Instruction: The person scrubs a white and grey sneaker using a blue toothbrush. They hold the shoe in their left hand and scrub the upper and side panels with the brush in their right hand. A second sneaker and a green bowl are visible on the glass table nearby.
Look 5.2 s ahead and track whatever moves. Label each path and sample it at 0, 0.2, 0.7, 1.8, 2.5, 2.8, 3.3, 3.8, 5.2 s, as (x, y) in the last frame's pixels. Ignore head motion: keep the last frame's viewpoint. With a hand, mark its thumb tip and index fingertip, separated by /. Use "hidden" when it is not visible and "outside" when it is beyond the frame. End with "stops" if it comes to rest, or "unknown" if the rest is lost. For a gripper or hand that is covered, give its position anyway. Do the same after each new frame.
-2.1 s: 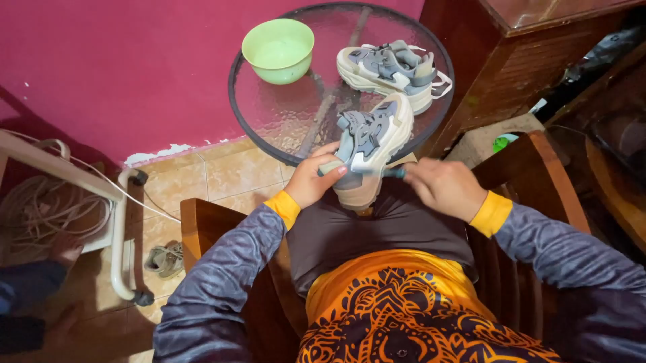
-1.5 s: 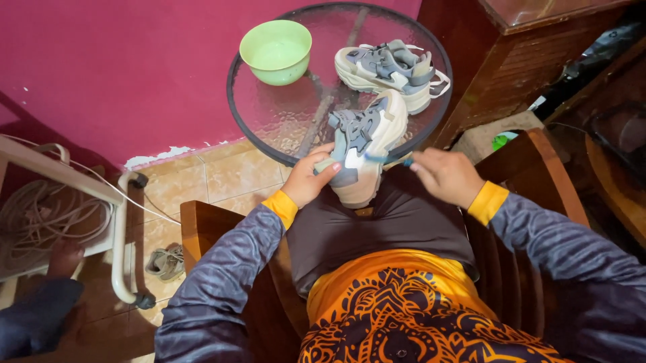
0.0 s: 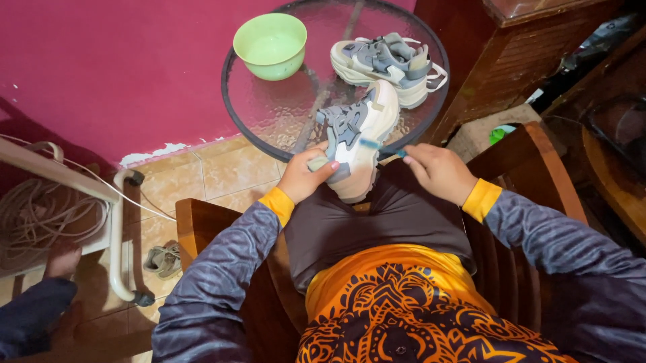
white and grey sneaker: (358, 138) (357, 139) (358, 138) (351, 137) (351, 138) (347, 132) (317, 127) (327, 134) (325, 133)
blue toothbrush: (388, 149) (394, 135) (383, 155) (379, 179) (378, 174) (374, 186) (387, 144) (383, 146) (371, 169)
left hand: (338, 164)/(328, 166) (338, 164)/(329, 165) (337, 162)/(330, 163) (340, 153)/(325, 163) (348, 162)/(333, 163) (338, 162)/(327, 138) (326, 148)/(310, 144) (333, 153)/(314, 151) (323, 145)/(306, 149)
right hand: (407, 159)/(402, 152) (415, 147)/(411, 143) (403, 165)/(401, 158) (408, 180)/(406, 173) (405, 174)/(402, 166) (401, 186)/(402, 178) (414, 162)/(407, 149) (423, 161)/(414, 150) (414, 174)/(398, 162)

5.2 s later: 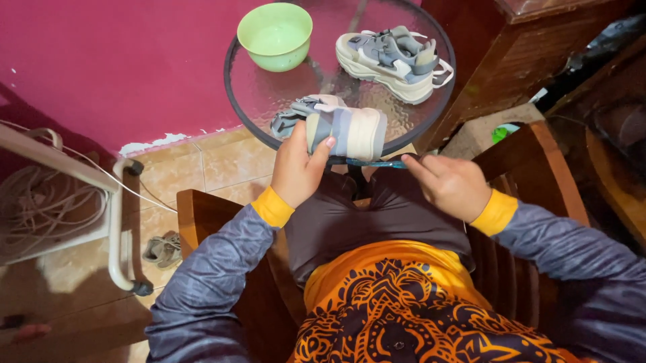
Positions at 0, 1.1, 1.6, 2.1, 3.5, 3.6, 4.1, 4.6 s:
white and grey sneaker: (333, 126) (343, 138) (345, 142) (346, 140) (342, 135) stops
blue toothbrush: (378, 164) (386, 180) (381, 186) (385, 181) (378, 187) (391, 170) (391, 163) (377, 180)
left hand: (331, 139)/(313, 142) (346, 171)/(326, 162) (348, 177)/(324, 164) (350, 181)/(327, 167) (341, 165)/(316, 157) (339, 163)/(317, 156) (342, 170)/(320, 161) (344, 172)/(322, 162)
right hand: (422, 171)/(406, 158) (427, 177)/(417, 170) (412, 181)/(405, 172) (415, 171)/(416, 165) (410, 180)/(409, 173) (422, 166)/(421, 158) (419, 164)/(416, 157) (405, 178)/(405, 170)

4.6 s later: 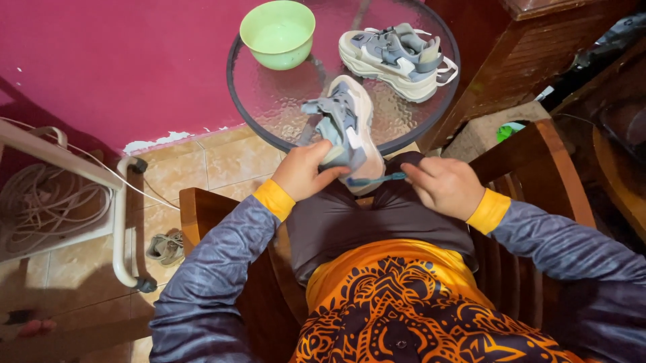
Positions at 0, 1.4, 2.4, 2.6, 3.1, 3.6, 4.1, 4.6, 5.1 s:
white and grey sneaker: (348, 132) (357, 136) (358, 124) stops
blue toothbrush: (378, 179) (386, 162) (382, 163) (371, 177) (373, 169) (384, 158) (376, 177) (390, 143) (387, 148)
left hand: (346, 172)/(324, 161) (323, 159)/(318, 145) (350, 159)/(326, 159) (349, 159)/(325, 158) (347, 159)/(325, 157) (344, 157)/(326, 156) (346, 157)/(326, 156) (348, 159)/(322, 160) (348, 161)/(321, 160)
right hand: (408, 177)/(408, 170) (414, 165)/(408, 158) (411, 165)/(406, 159) (400, 176)/(398, 170) (404, 171)/(400, 165) (414, 161)/(408, 153) (404, 175)/(401, 168) (419, 152)/(413, 145) (416, 155)/(416, 150)

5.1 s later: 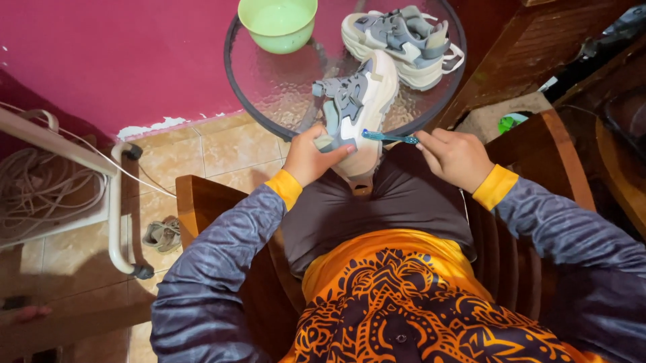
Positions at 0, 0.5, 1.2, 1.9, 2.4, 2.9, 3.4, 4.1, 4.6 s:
blue toothbrush: (391, 137) (393, 130) (390, 160) (397, 167) (399, 139) (396, 136) (385, 141) (392, 132) (394, 126)
right hand: (420, 145)/(420, 140) (422, 141)/(419, 134) (420, 158)/(416, 150) (425, 163)/(422, 156) (428, 144)/(419, 136) (415, 149)/(413, 141) (411, 151)/(403, 144) (417, 144)/(411, 135) (417, 143)/(411, 135)

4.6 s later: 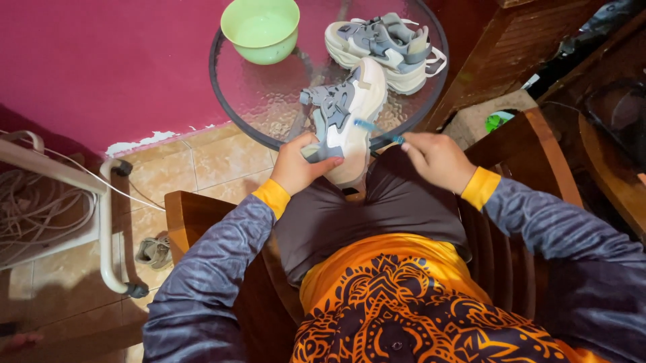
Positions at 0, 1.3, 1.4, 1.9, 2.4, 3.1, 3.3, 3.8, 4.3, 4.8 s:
blue toothbrush: (381, 132) (374, 152) (385, 135) (391, 134) (392, 128) (380, 153) (398, 120) (380, 149) (384, 146) (389, 133)
left hand: (339, 162)/(317, 156) (336, 166)/(315, 161) (332, 165)/(314, 162) (332, 172)/(315, 169) (336, 172)/(318, 173) stops
right hand: (404, 148)/(398, 140) (399, 159)/(393, 151) (406, 148)/(400, 140) (413, 148)/(406, 141) (412, 145)/(408, 136) (406, 161)/(398, 150) (419, 137)/(413, 126) (408, 161)/(397, 151) (413, 157)/(404, 147) (420, 148)/(409, 137)

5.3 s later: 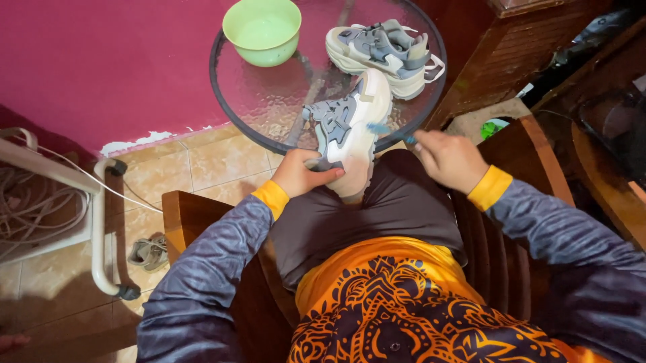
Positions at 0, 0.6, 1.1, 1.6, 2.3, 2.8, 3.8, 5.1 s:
blue toothbrush: (394, 134) (371, 173) (384, 154) (396, 127) (380, 155) (395, 123) (394, 122) (397, 103)
right hand: (420, 148)/(412, 139) (401, 176)/(396, 166) (410, 159)/(401, 149) (423, 140)/(416, 130) (403, 166)/(395, 156) (418, 137)/(411, 129) (419, 139)/(413, 129) (421, 120)/(419, 110)

